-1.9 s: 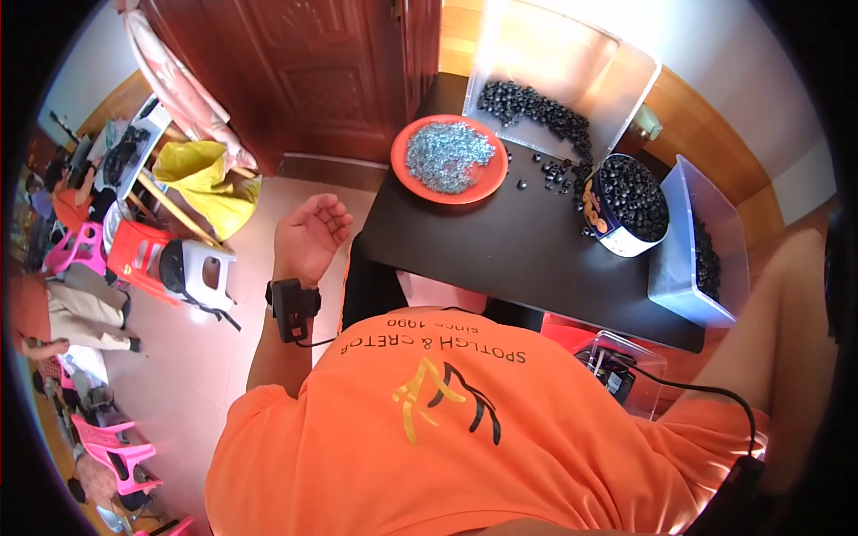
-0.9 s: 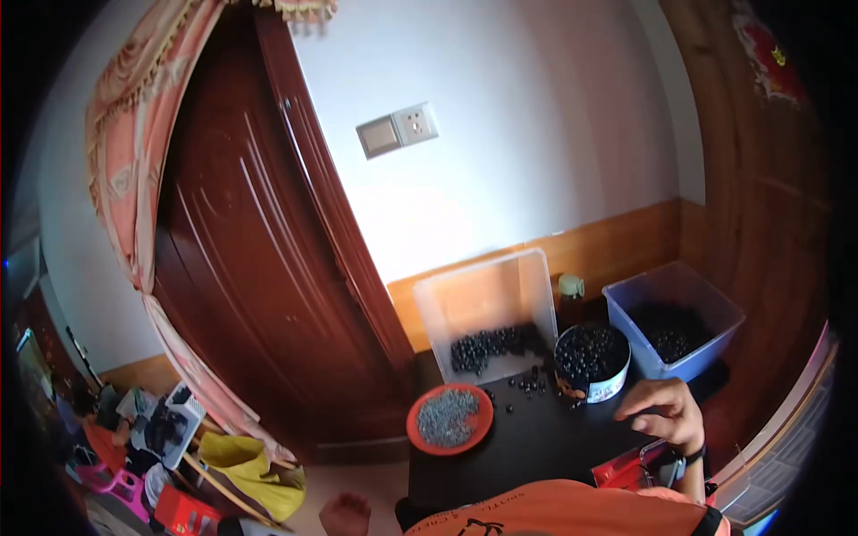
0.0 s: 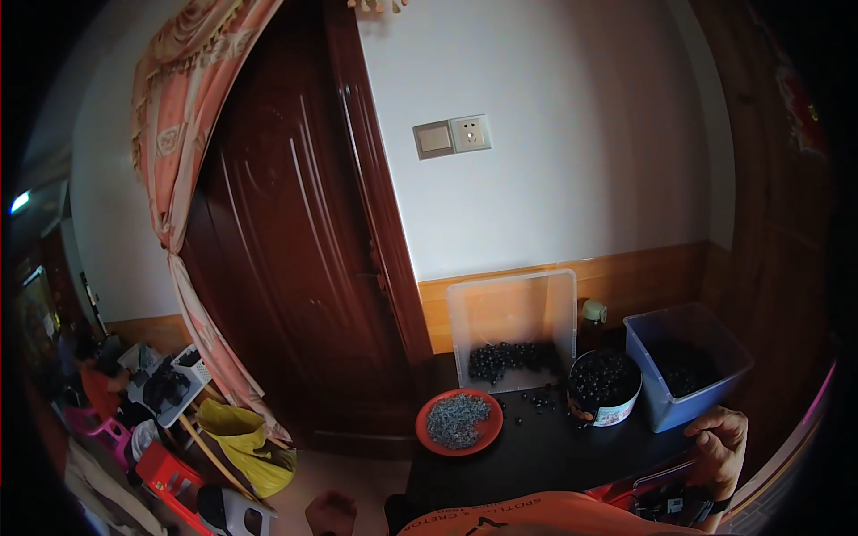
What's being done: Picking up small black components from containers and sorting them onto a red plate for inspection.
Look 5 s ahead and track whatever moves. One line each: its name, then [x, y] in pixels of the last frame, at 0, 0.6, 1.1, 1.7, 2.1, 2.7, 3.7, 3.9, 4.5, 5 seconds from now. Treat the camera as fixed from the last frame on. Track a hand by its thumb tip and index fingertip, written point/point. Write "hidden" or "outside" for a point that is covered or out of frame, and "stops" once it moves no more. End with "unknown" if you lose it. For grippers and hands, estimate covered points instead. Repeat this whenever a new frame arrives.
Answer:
left hand: [324, 495]/[331, 496] [318, 506]/[326, 505] [320, 523]/[328, 521] outside outside [342, 509]/[352, 506] [337, 465]/[347, 465] [354, 436]/[363, 437] [500, 405]/[513, 412] [512, 419]/[528, 427]
right hand: [700, 436]/[693, 431] [690, 422]/[686, 419] [668, 397]/[666, 396] [649, 367]/[648, 366] [662, 354]/[657, 352] [717, 367]/[712, 364] [717, 444]/[713, 441] [583, 407]/[577, 400] [495, 360]/[491, 349] [495, 369]/[492, 368]

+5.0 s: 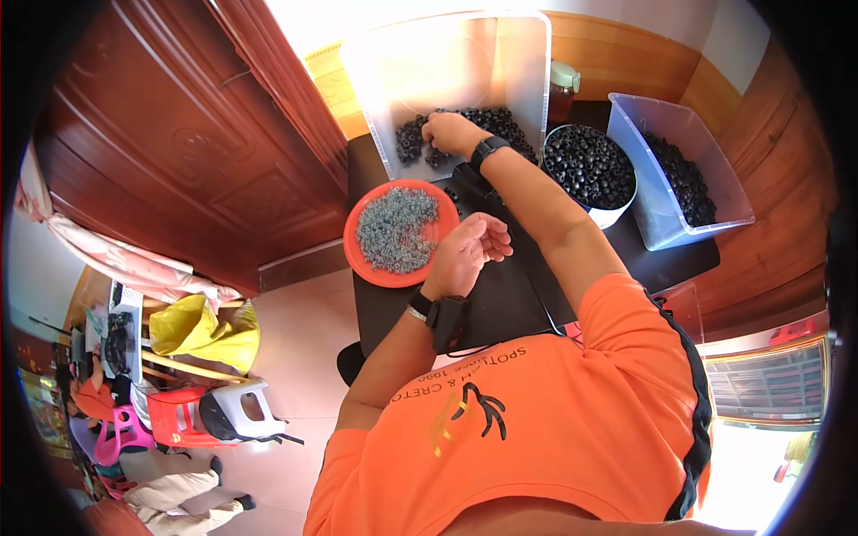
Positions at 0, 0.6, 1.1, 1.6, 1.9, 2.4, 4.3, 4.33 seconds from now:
left hand: [476, 221]/[498, 230] [453, 210]/[477, 215] [453, 212]/[475, 214] [454, 211]/[477, 215] [456, 210]/[479, 213] [432, 202]/[457, 202] [426, 208]/[447, 198] [427, 208]/[447, 198]
right hand: [434, 144]/[430, 142] [464, 113]/[459, 107] [434, 132]/[430, 133] [451, 142]/[440, 134] [456, 139]/[446, 131] [461, 195]/[445, 168] [455, 229]/[443, 211] [453, 229]/[441, 211]

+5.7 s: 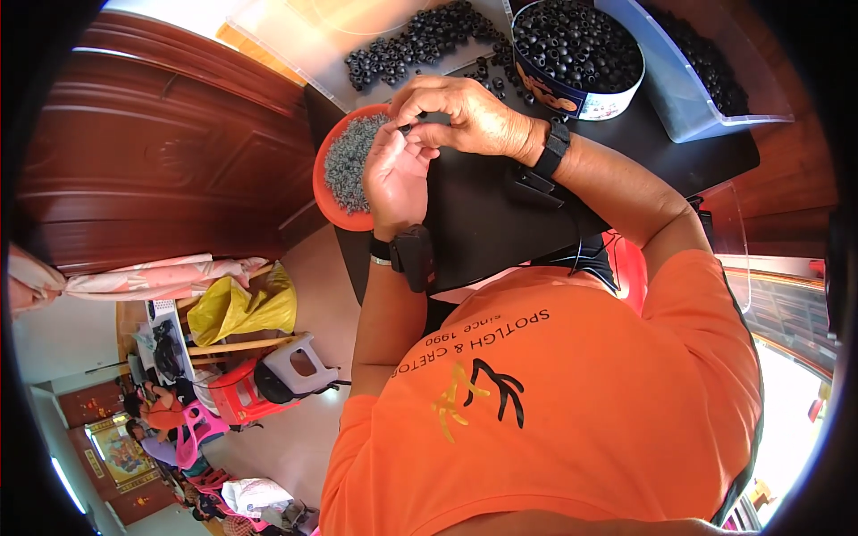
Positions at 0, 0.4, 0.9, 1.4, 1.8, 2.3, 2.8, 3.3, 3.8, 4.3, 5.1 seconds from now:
black plastic barrel housing: [404, 129] [406, 128] [364, 126] [364, 127] [371, 127] hidden hidden hidden hidden hidden hidden
left hand: [391, 132]/[404, 117] [392, 130]/[408, 116] [353, 134]/[371, 126] [352, 135]/[372, 127] [358, 133]/[378, 126] [370, 135]/[388, 125] [366, 135]/[387, 126] [363, 136]/[382, 125] [367, 137]/[384, 127] [369, 136]/[387, 125] [359, 136]/[382, 128]
right hand: [419, 140]/[401, 122] [419, 141]/[402, 123] [441, 85]/[438, 78] [431, 129]/[423, 120] [430, 115]/[424, 107] [395, 109]/[386, 107] [388, 114]/[382, 117] [386, 110]/[375, 112] [382, 116]/[368, 119] [379, 100]/[373, 104] [380, 92]/[371, 99]

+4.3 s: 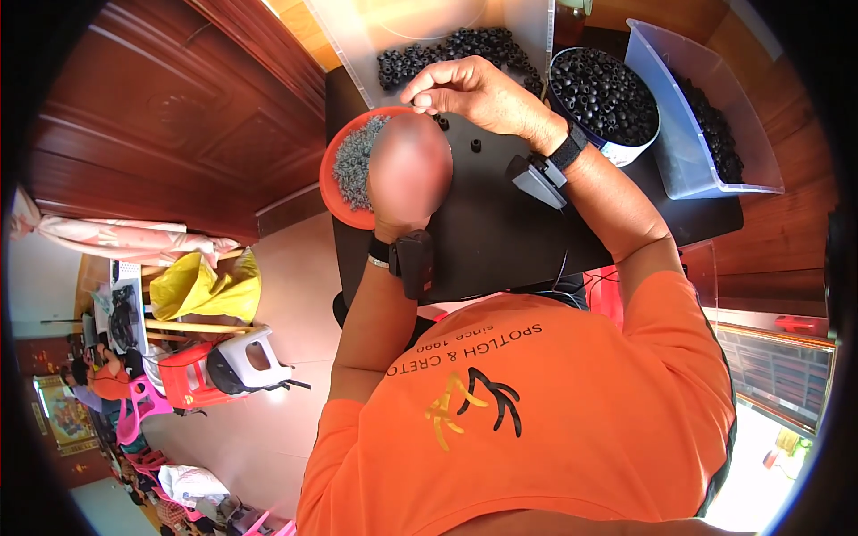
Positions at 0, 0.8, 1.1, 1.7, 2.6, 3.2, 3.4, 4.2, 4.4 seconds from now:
black plastic barrel housing: hidden hidden [348, 143] [359, 266] [382, 244] [385, 226] [385, 227] [374, 229] [375, 229]
small metal spring: hidden hidden hidden hidden [399, 140] [384, 225] hidden hidden hidden
left hand: [395, 136]/[415, 130] [386, 134]/[410, 132] [331, 149]/[356, 146] [346, 269]/[362, 266] [371, 244]/[387, 241] [372, 229]/[388, 216] [373, 231]/[386, 218] [366, 233]/[379, 226] [367, 233]/[379, 228]
right hand: [416, 104]/[407, 106] [418, 96]/[405, 101] [449, 86]/[445, 79] [418, 153]/[412, 150] [405, 141]/[394, 137] [391, 227]/[383, 225] [394, 229]/[385, 224] [444, 126]/[439, 120] [497, 101]/[496, 99]

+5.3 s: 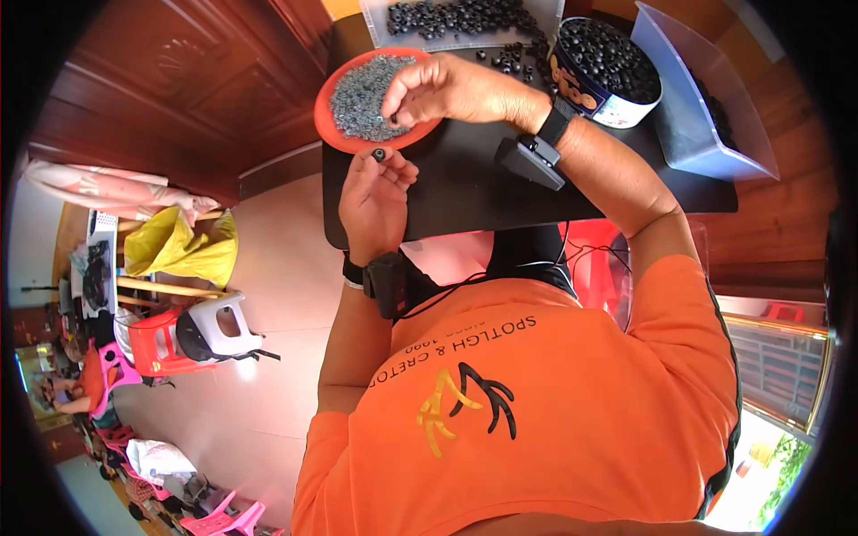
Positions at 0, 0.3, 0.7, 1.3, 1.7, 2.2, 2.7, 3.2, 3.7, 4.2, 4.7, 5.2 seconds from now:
black plastic barrel housing: [378, 155] [378, 154] [378, 156] [378, 157] [380, 156] [383, 158] [385, 160] [387, 164] [386, 162] [405, 145] [373, 174] [373, 180]
small black plastic plunger: [394, 122] [389, 138] [389, 144] hidden hidden hidden hidden hidden hidden hidden hidden hidden
small black plastic plunger: hidden hidden hidden hidden hidden hidden hidden hidden [439, 37] [409, 123] hidden hidden
right hand: [404, 118]/[387, 115] [396, 140]/[384, 140] [397, 146]/[383, 143] [474, 59]/[473, 54] [482, 48]/[474, 43] [452, 58]/[444, 52] [478, 34]/[474, 36] [480, 15]/[481, 15] [444, 39]/[436, 36] [418, 121]/[401, 118] [491, 88]/[486, 84] [465, 48]/[458, 44]

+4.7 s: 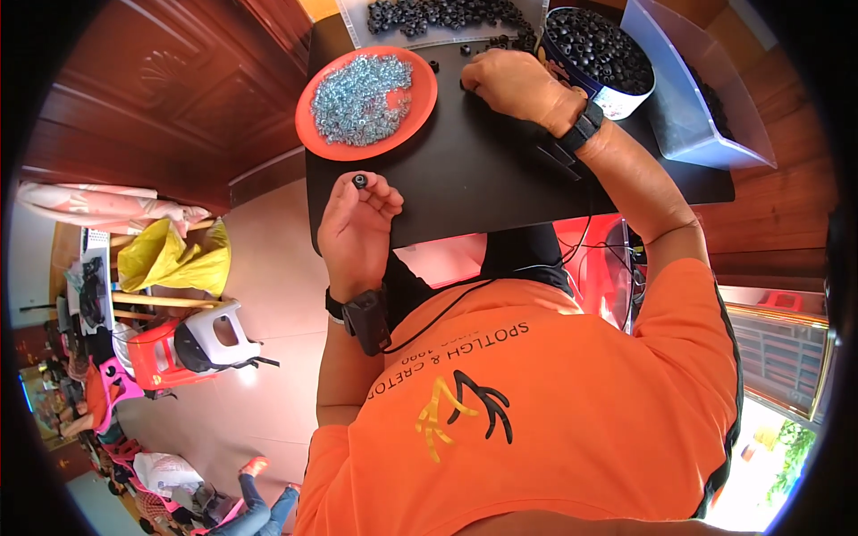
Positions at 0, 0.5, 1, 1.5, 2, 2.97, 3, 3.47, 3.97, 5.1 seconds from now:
black plastic barrel housing: [359, 181] [359, 187] [352, 186] [363, 180] [373, 184] [366, 191] [366, 191] [373, 193] [386, 194] [367, 196]
small black plastic plunger: hidden hidden hidden [410, 104] [381, 169] [363, 184] [364, 185] [384, 188] [392, 186] hidden
left hand: [348, 184]/[367, 179] [344, 191]/[366, 185] [339, 191]/[358, 183] [348, 183]/[372, 180] [351, 188]/[384, 183] [352, 194]/[379, 189] [351, 193]/[378, 189] [353, 194]/[376, 186] [366, 196]/[394, 186] [351, 199]/[369, 189]
right hand: [478, 85]/[473, 81] [449, 45]/[442, 41] [490, 79]/[485, 73] [421, 103]/[407, 100] [388, 162]/[371, 164] [373, 186]/[364, 179] [373, 189]/[363, 179] [388, 204]/[371, 181] [403, 191]/[390, 182] [383, 203]/[362, 179]

